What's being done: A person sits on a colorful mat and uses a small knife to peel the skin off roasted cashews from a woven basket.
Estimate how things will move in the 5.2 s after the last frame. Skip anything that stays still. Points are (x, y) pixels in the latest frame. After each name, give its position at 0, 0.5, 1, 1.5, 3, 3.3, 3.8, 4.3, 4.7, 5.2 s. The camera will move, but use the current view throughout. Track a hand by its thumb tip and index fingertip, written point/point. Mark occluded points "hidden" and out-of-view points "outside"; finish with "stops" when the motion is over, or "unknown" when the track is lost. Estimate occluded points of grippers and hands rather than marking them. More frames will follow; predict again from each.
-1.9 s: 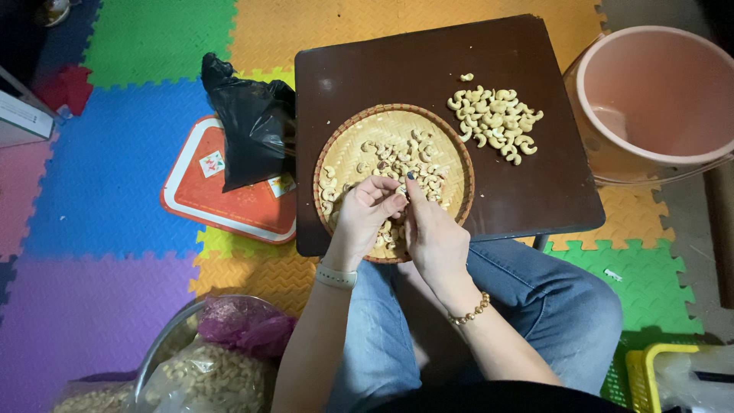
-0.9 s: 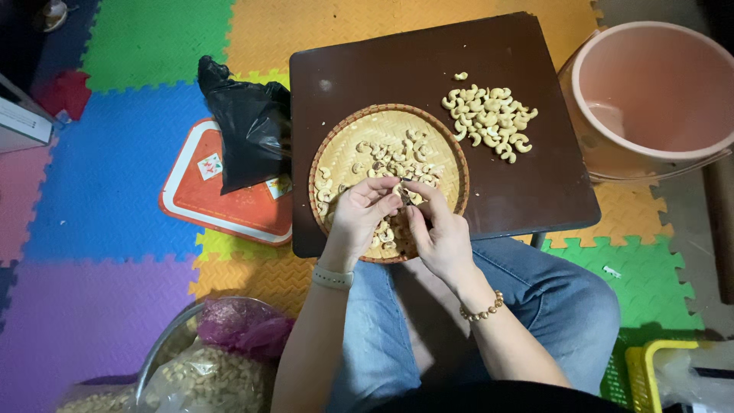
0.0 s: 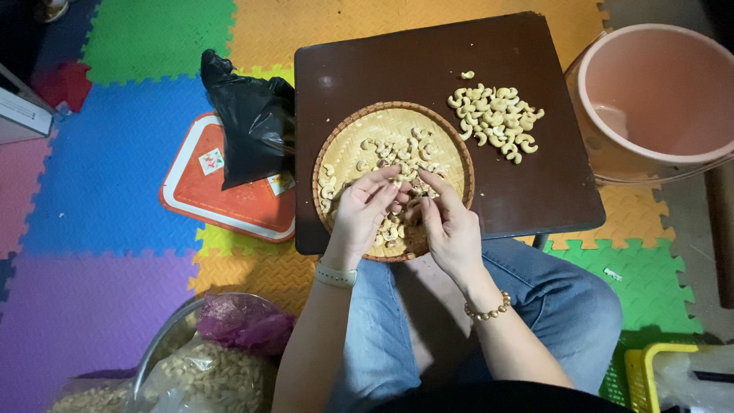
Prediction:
left hand: (393, 194)/(399, 176) (388, 191)/(391, 178) (394, 192)/(393, 186) (391, 188)/(398, 180) (399, 197)/(402, 191) (400, 199)/(400, 192) (401, 198)/(397, 192) (403, 199)/(394, 191) (396, 196)/(393, 185) (387, 186)/(389, 182)
right hand: (428, 205)/(421, 176) (420, 201)/(409, 172) (410, 214)/(403, 186) (415, 217)/(409, 180) (416, 212)/(411, 187) (416, 213)/(412, 186) (415, 212)/(410, 183) (412, 215)/(407, 185) (418, 213)/(412, 181) (418, 211)/(412, 182)

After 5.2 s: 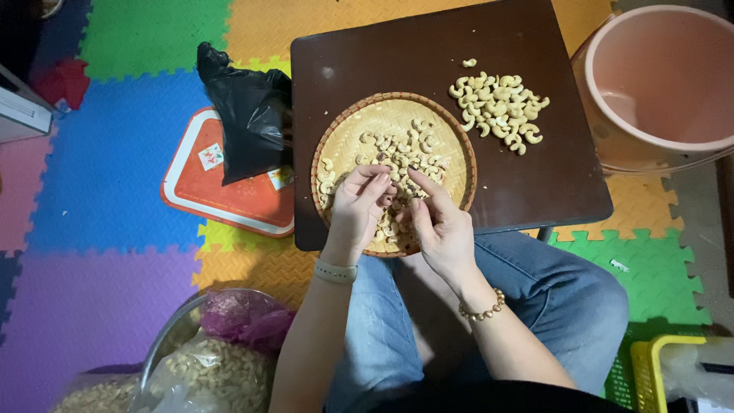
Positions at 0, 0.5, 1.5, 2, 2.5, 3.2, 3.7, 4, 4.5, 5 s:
left hand: (385, 180)/(387, 175) (388, 184)/(393, 178) (400, 190)/(402, 171) (403, 192)/(400, 175) (401, 186)/(398, 174) (389, 180)/(391, 173) stops

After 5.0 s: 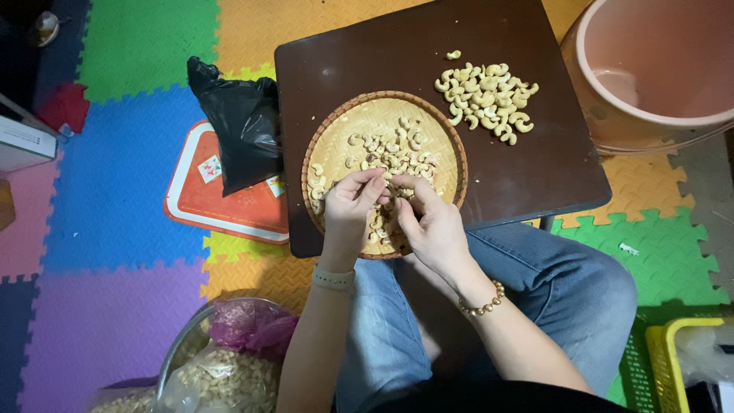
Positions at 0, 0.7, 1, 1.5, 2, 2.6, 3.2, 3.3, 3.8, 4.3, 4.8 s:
right hand: (402, 208)/(389, 186) (403, 209)/(392, 182) (403, 212)/(397, 177) (402, 212)/(390, 181) (400, 206)/(387, 172) (400, 207)/(390, 166) (399, 207)/(387, 168) (400, 207)/(389, 169) (399, 208)/(388, 167) (405, 209)/(393, 174) (412, 207)/(404, 166)

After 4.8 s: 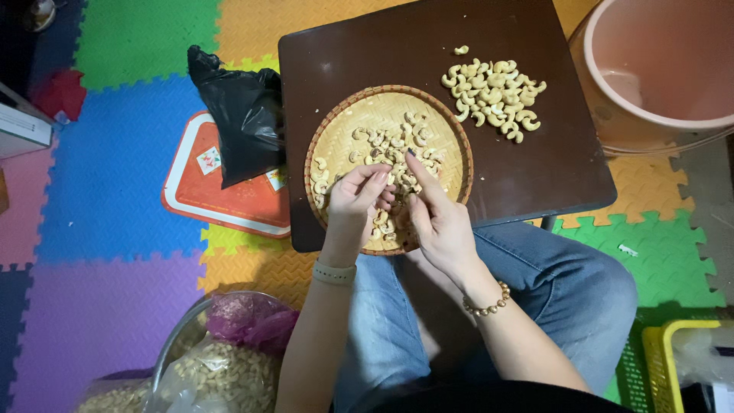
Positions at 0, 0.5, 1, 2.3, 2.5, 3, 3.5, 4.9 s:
small peeling knife: (409, 190) (426, 180) hidden (401, 184) stops
left hand: (385, 178)/(389, 174) (389, 183)/(393, 181) (377, 176)/(389, 185) (388, 181)/(380, 168) (380, 176)/(373, 167) (383, 181)/(383, 169) stops
right hand: (418, 203)/(411, 162) (402, 177)/(426, 120) (505, 109)/(538, 60) (413, 191)/(397, 164) (408, 195)/(392, 167) (404, 199)/(393, 168) (405, 200)/(394, 171) (403, 202)/(391, 174)

